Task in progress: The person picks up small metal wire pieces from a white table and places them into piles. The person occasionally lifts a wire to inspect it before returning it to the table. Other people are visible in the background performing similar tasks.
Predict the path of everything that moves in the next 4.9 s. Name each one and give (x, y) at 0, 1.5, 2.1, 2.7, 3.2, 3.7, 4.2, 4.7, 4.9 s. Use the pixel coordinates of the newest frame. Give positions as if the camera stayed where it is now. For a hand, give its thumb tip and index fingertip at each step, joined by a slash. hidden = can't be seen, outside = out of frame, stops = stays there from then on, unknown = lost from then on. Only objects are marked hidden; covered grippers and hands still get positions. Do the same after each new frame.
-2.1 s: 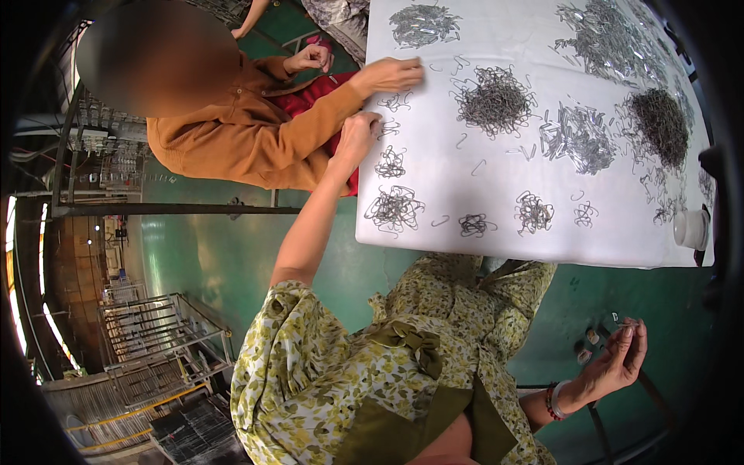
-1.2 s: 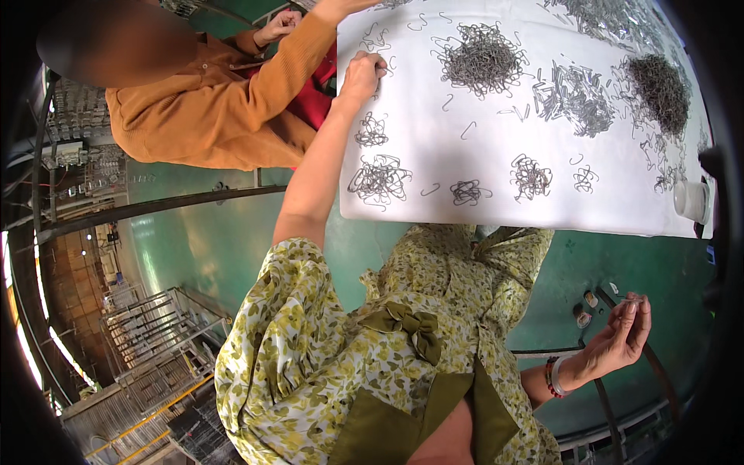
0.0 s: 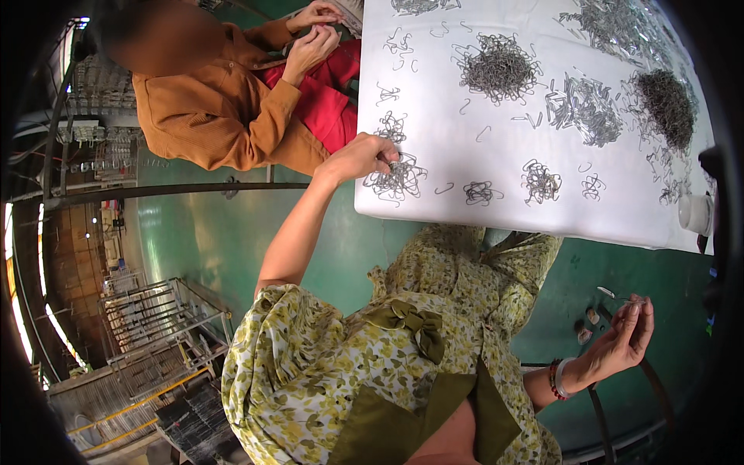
wire hook with a small silver sleeve: (614, 295) (625, 284) (626, 290) (622, 297) (624, 286) (626, 290) stops
left hand: (387, 166)/(394, 155) (391, 156)/(387, 147) (409, 52)/(396, 34) (400, 52)/(396, 52) (386, 130)/(386, 127) (378, 78)/(381, 74) (377, 60)/(376, 61) (388, 51)/(383, 50) (392, 50)/(391, 49)
right hand: (636, 308)/(646, 298) (637, 298)/(646, 286) (644, 303)/(652, 293) (638, 310)/(647, 300) (644, 299)/(654, 286) (644, 303)/(654, 292) stops

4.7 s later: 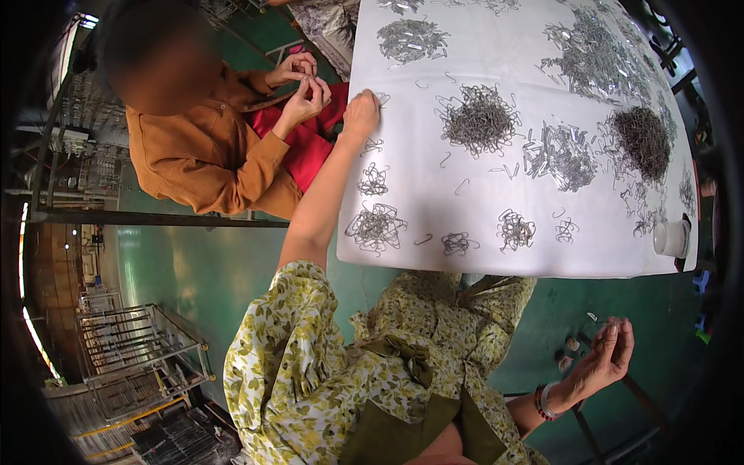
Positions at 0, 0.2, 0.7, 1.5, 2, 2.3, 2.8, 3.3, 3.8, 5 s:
wire hook with a small silver sleeve: (599, 320) (600, 319) (599, 309) (555, 309) (560, 309) (565, 310) stops
left hand: (376, 100)/(371, 99) (379, 99)/(378, 97) (374, 145)/(374, 144) (386, 198)/(384, 193) (377, 177)/(375, 174) (402, 197)/(402, 191) (387, 196)/(384, 191) (386, 183)/(407, 181) (400, 184)/(417, 179) (370, 193)/(390, 180)
right hand: (615, 328)/(623, 319) (618, 329)/(628, 319) (617, 319)/(626, 308) (573, 313)/(583, 300) (576, 313)/(585, 302) (584, 313)/(594, 302) (579, 313)/(590, 302) (581, 312)/(591, 301) (577, 307)/(587, 295) (575, 310)/(584, 300)

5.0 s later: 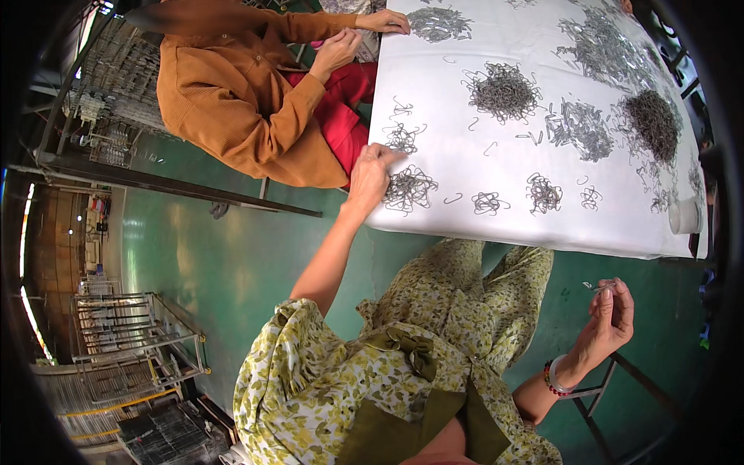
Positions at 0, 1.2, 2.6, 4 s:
wire hook with a small silver sleeve: (595, 286) (582, 283) (576, 278) (595, 280)
left hand: (379, 166)/(401, 153) (439, 122)/(438, 116) (572, 284)/(577, 277) (568, 264)/(572, 258)
right hand: (606, 292)/(615, 280) (596, 287)/(604, 276) (569, 286)/(580, 276) (593, 283)/(600, 274)

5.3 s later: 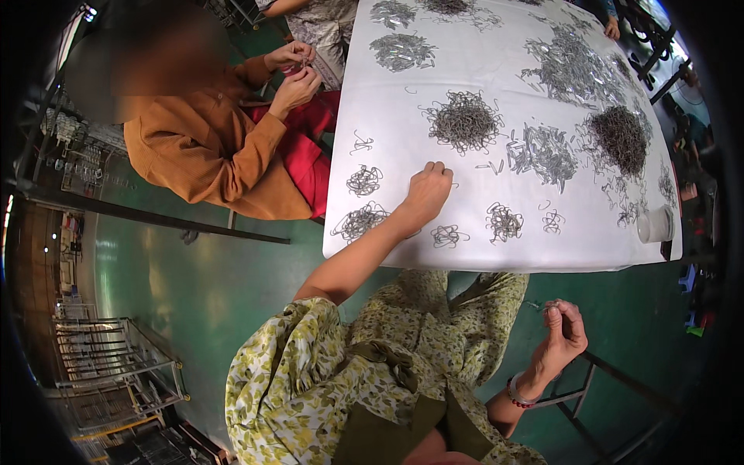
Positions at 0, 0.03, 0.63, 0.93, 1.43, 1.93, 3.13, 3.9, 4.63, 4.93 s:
left hand: (445, 181)/(441, 180) (443, 178)/(440, 178) (429, 143)/(428, 141) (443, 141)/(442, 137) (530, 236)/(529, 233) (533, 298)/(536, 292) (510, 279)/(513, 277) (529, 294)/(533, 289) (456, 148)/(457, 146) (454, 148)/(454, 146)
right hand: (550, 309)/(556, 305) (550, 309)/(557, 304) (542, 311)/(551, 306) (538, 310)/(548, 304) (539, 304)/(548, 294) (532, 305)/(541, 297) (566, 185)/(567, 181) (546, 308)/(552, 301) (533, 305)/(541, 300) (531, 303)/(539, 297)

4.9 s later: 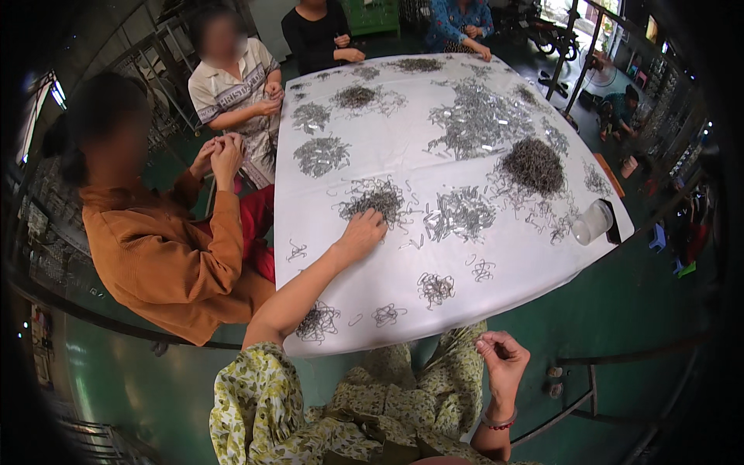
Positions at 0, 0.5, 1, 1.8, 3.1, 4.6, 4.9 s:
left hand: (380, 236)/(380, 234) (375, 239)/(376, 234) (372, 207)/(368, 203) (469, 340)/(468, 338) (456, 327)/(458, 324) (419, 290)/(421, 281) (375, 231)/(371, 229)
right hand: (476, 344)/(482, 337) (466, 344)/(467, 336) (465, 345)/(466, 334) (473, 347)/(475, 333) (473, 239)/(471, 238) (478, 347)/(485, 336) (479, 342)/(485, 332)

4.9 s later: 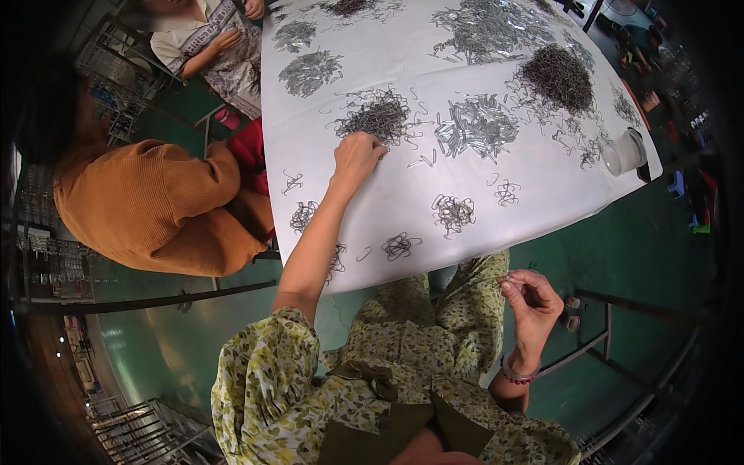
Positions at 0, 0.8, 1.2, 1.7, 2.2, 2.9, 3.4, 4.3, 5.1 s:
left hand: (379, 150)/(375, 147) (385, 150)/(385, 146) (383, 144)/(381, 139) (494, 292)/(497, 284) (495, 280)/(497, 273) (480, 281)/(483, 275) (496, 276)/(498, 266) (461, 251)/(463, 235) (471, 258)/(472, 250)
right hand: (503, 286)/(511, 275) (499, 294)/(502, 281) (493, 297)/(496, 285) (503, 293)/(507, 280) (534, 255)/(535, 243) (498, 167)/(496, 162) (511, 284)/(515, 275) (496, 281)/(504, 273) (494, 281)/(499, 266)

